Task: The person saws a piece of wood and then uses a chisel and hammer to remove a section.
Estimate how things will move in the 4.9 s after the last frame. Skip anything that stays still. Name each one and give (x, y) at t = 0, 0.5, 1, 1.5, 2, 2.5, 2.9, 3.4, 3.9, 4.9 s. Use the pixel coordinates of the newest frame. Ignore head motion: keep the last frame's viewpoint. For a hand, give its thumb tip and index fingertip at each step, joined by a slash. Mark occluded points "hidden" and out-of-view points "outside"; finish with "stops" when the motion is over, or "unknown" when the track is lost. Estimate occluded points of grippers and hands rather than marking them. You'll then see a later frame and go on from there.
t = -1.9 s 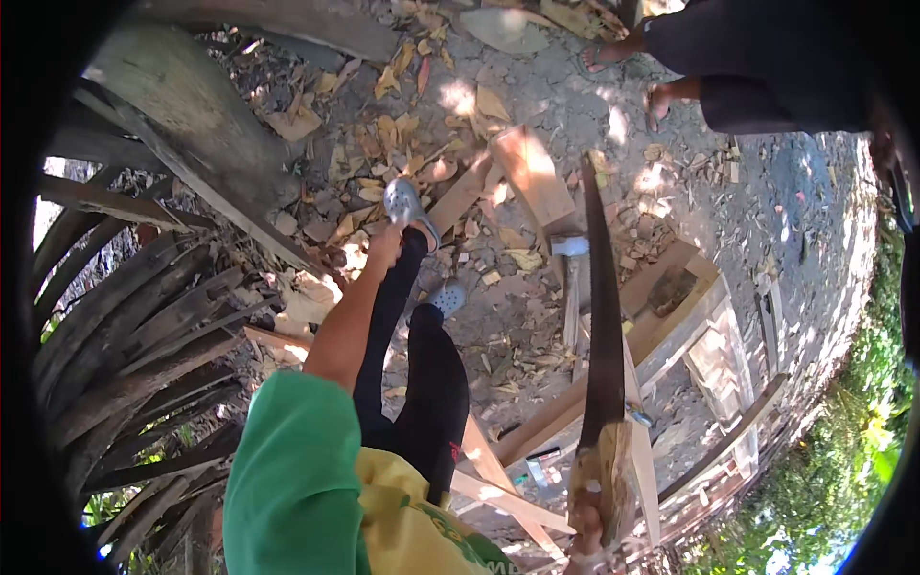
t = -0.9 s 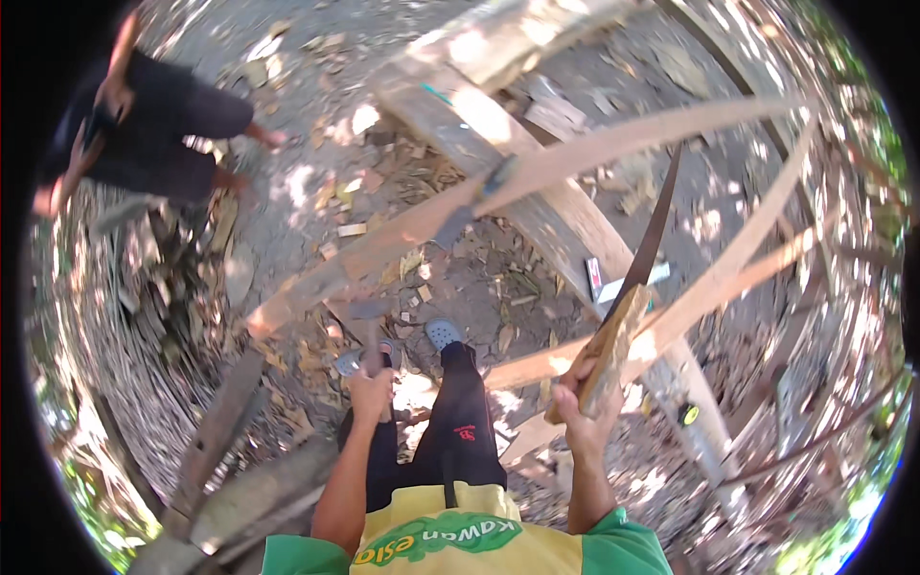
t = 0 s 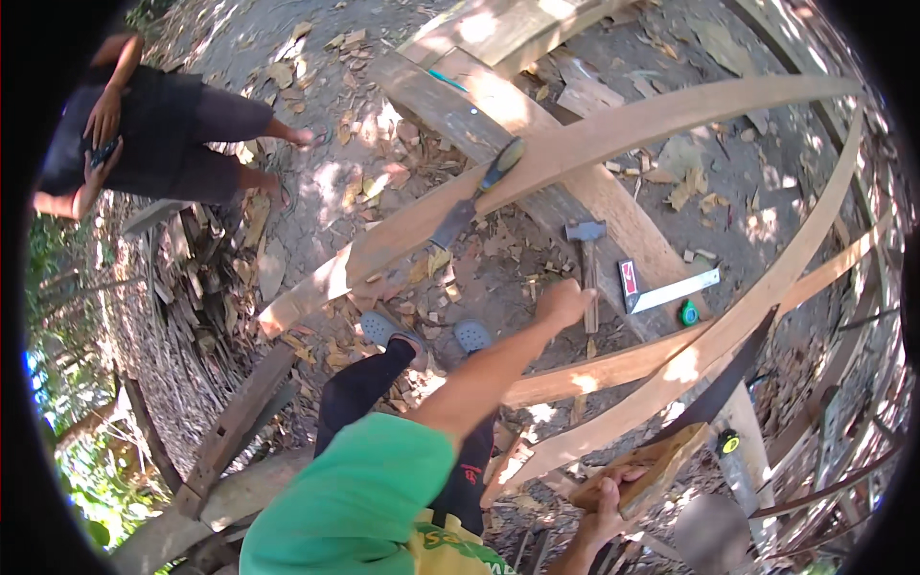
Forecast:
hand saw with wooden handle: (704, 410) (643, 361) (689, 453) (672, 483) (585, 362) (432, 148) (444, 138) (446, 169) (432, 195) (360, 210)
chisel: (479, 191) (494, 178) (670, 315) hidden hidden hidden hidden hidden hidden hidden
long curved wooden beam with notched end: (525, 165) (525, 165) (525, 165) (525, 165) (525, 165) (388, 251) (363, 264) (378, 280) (392, 278) (388, 282)
left hand: (589, 285)/(573, 284) (480, 215)/(470, 191) (627, 328)/(627, 309) (646, 333)/(645, 327) (392, 334)/(400, 331) (324, 316)/(345, 296) (313, 301)/(319, 305) (317, 332)/(327, 334) (328, 319)/(338, 371) (469, 463)/(485, 459)
right hand: (606, 477)/(629, 474) (540, 456)/(569, 446) (590, 494)/(609, 491) (595, 515)/(610, 515) (510, 421)/(547, 369) (460, 249)/(456, 190) (473, 232)/(477, 182) (473, 259)/(470, 230) (466, 247)/(454, 217) (395, 216)/(383, 198)

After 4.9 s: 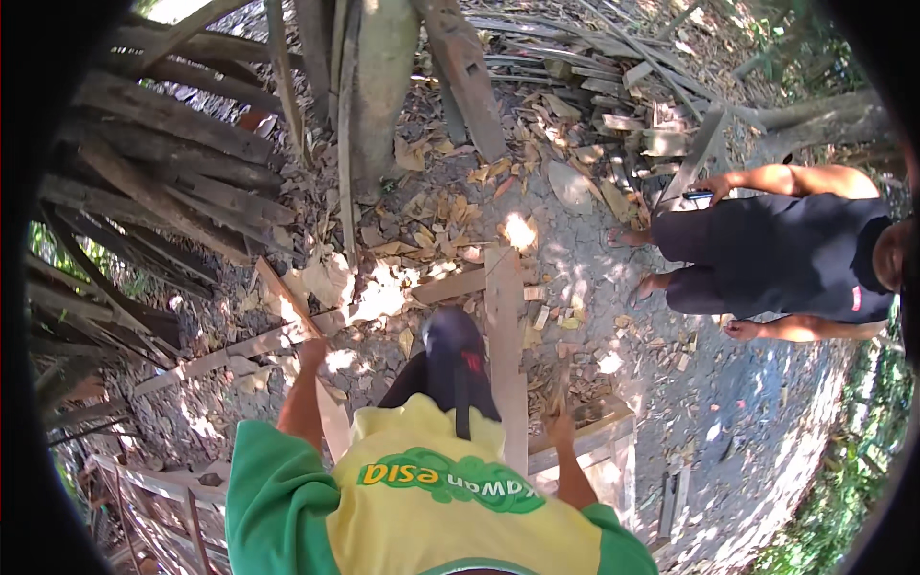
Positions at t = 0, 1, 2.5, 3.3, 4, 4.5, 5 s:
hand saw with wooden handle: (561, 385) (599, 299) (560, 304) (566, 315) (542, 300) (537, 286) (528, 277)
long curved wooden beam with notched end: (506, 367) (506, 329) (502, 345) (496, 339) (509, 334) (513, 331) (519, 345)
left hand: (333, 333)/(329, 341) (501, 346)/(491, 350) (487, 342)/(478, 357) (480, 344)/(472, 358) (491, 282)/(459, 285) (493, 284)/(462, 286) (497, 286)/(466, 287)
right hand: (541, 411)/(556, 404) (622, 347)/(629, 325) (588, 346)/(586, 323) (591, 347)/(592, 329) (563, 339)/(562, 314) (558, 330)/(558, 304) (549, 325)/(549, 300)

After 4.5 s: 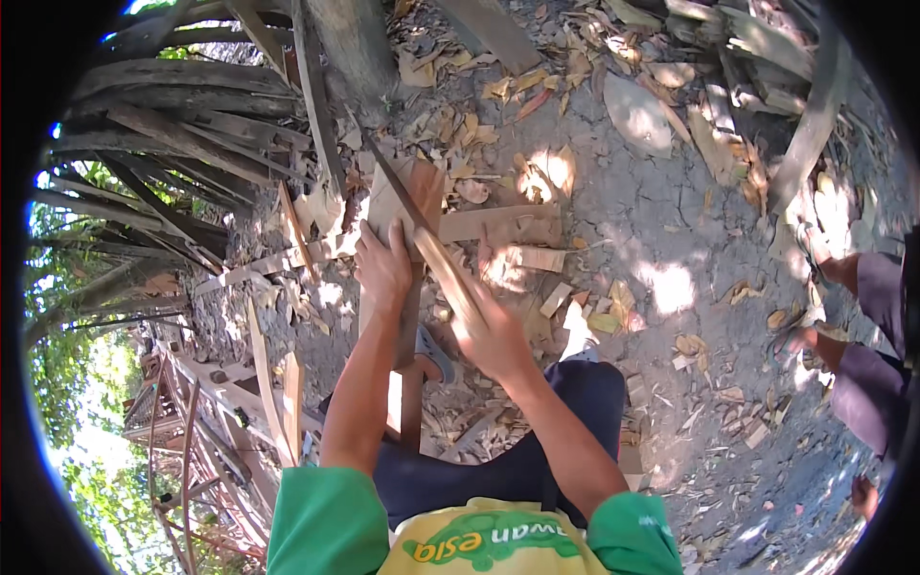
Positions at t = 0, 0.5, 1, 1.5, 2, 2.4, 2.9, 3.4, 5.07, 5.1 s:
hand saw with wooden handle: (421, 227) (410, 209) (400, 197) (413, 212) (407, 206) (444, 257) (465, 288) (476, 303) (416, 206) (403, 189)
long curved wooden beam with notched end: (402, 302) (403, 325) (403, 326) (403, 329) (404, 321) (402, 319) (404, 323) (400, 323) stops
right hand: (461, 324)/(466, 271) (453, 308)/(459, 261) (442, 289)/(449, 246) (461, 306)/(462, 264) (442, 293)/(450, 248) (482, 346)/(490, 295) (490, 360)/(496, 309) (503, 370)/(510, 319) (464, 297)/(466, 272) (457, 290)/(461, 266)

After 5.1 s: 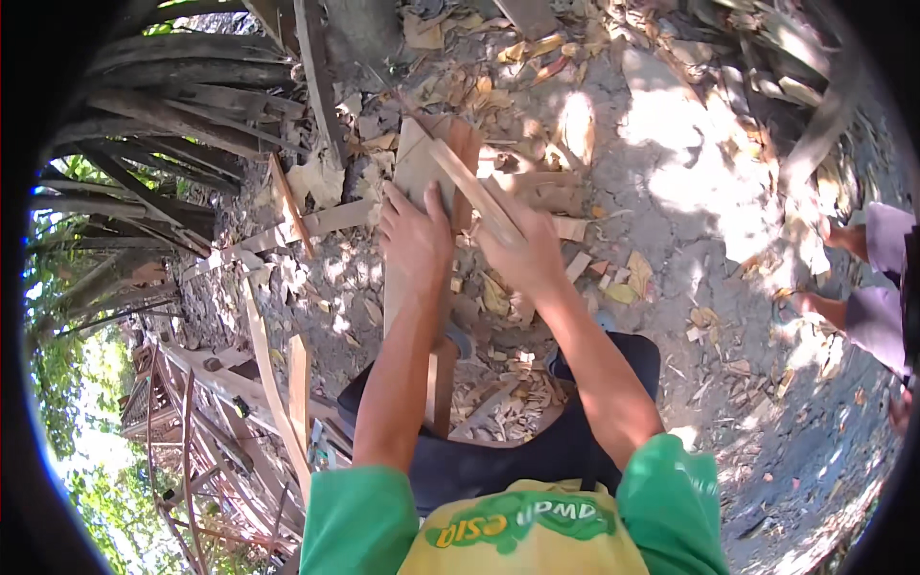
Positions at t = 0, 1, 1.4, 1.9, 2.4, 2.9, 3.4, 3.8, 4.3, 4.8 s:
hand saw with wooden handle: (438, 148) (435, 148) (448, 157) (455, 170) (466, 188) (472, 200) (474, 200) (560, 332) (537, 306) (560, 332)
long curved wooden beam with notched end: (424, 302) (436, 299) (438, 293) (438, 293) (439, 292) (437, 288) (434, 290) (436, 293) stops
right hand: (502, 260)/(503, 234) (486, 257)/(494, 206) (502, 271)/(503, 218) (506, 276)/(512, 224) (517, 292)/(519, 246) (514, 296)/(526, 248) (516, 299)/(522, 250) (566, 364)/(575, 319) (554, 358)/(563, 304) (573, 385)/(584, 331)

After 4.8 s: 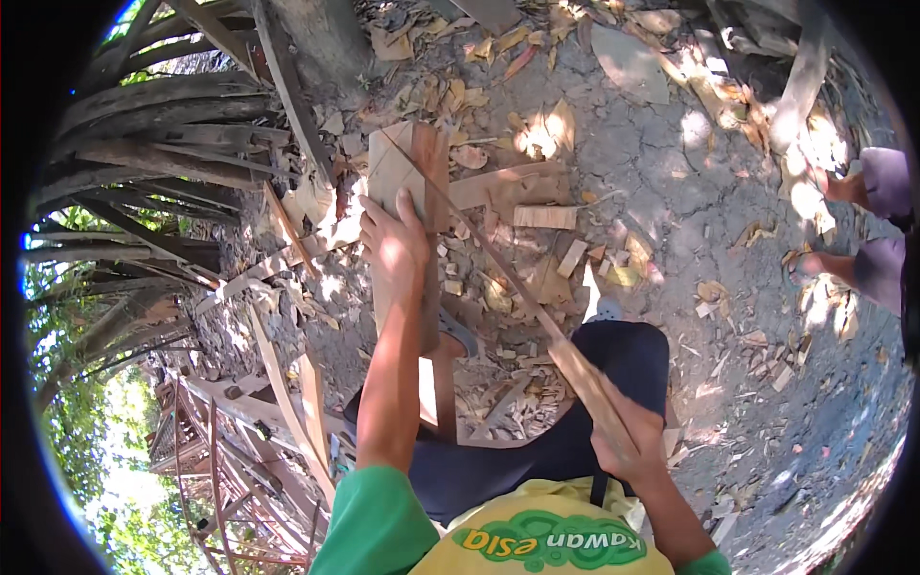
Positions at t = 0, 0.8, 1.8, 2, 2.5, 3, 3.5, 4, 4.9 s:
hand saw with wooden handle: (546, 323) (387, 149) (635, 263) (566, 242) (548, 256) (553, 247) (541, 242) (529, 235) (531, 231)
long curved wooden beam with notched end: (423, 305) (427, 317) (451, 302) (439, 271) (438, 245) stops
left hand: (406, 191)/(361, 195) (405, 187)/(362, 191) (453, 208)/(415, 222) (463, 213)/(428, 221) (437, 170)/(446, 136) (456, 186)/(473, 157) (450, 179)/(463, 158) (440, 172)/(448, 163) (501, 102)/(517, 137)
right hand: (567, 377)/(570, 320) (440, 225)/(450, 196) (644, 330)/(651, 319) (531, 258)/(556, 271) (513, 258)/(546, 284) (512, 260)/(549, 274) (501, 257)/(540, 289) (481, 246)/(532, 279) (490, 248)/(532, 279)

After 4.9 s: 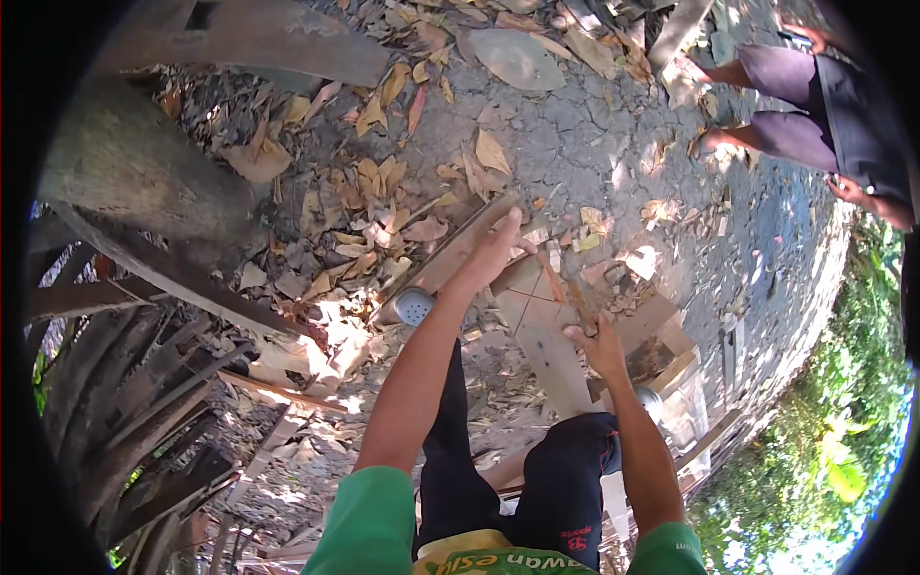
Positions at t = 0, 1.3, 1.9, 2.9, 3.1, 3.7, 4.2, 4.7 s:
hand saw with wooden handle: (572, 292) (590, 291) (631, 275) (575, 308) (576, 307) (581, 319) (636, 322) (668, 337)
long curved wooden beam with notched end: (551, 352) (554, 371) (569, 367) (545, 364) (548, 365) (563, 373) (553, 363) (565, 370)
left hand: (512, 211)/(517, 222) (515, 345)/(526, 349) (504, 339)/(499, 342) (534, 325)/(522, 335) (526, 328)/(512, 338) (507, 335)/(494, 339) (496, 325)/(474, 336) (499, 323)/(482, 324)
right hand: (565, 327)/(590, 321) (576, 299)/(589, 306) (636, 304)/(639, 289) (653, 359)/(645, 327) (642, 351)/(635, 316) (627, 341)/(614, 309) (667, 344)/(662, 319) (701, 358)/(697, 339)

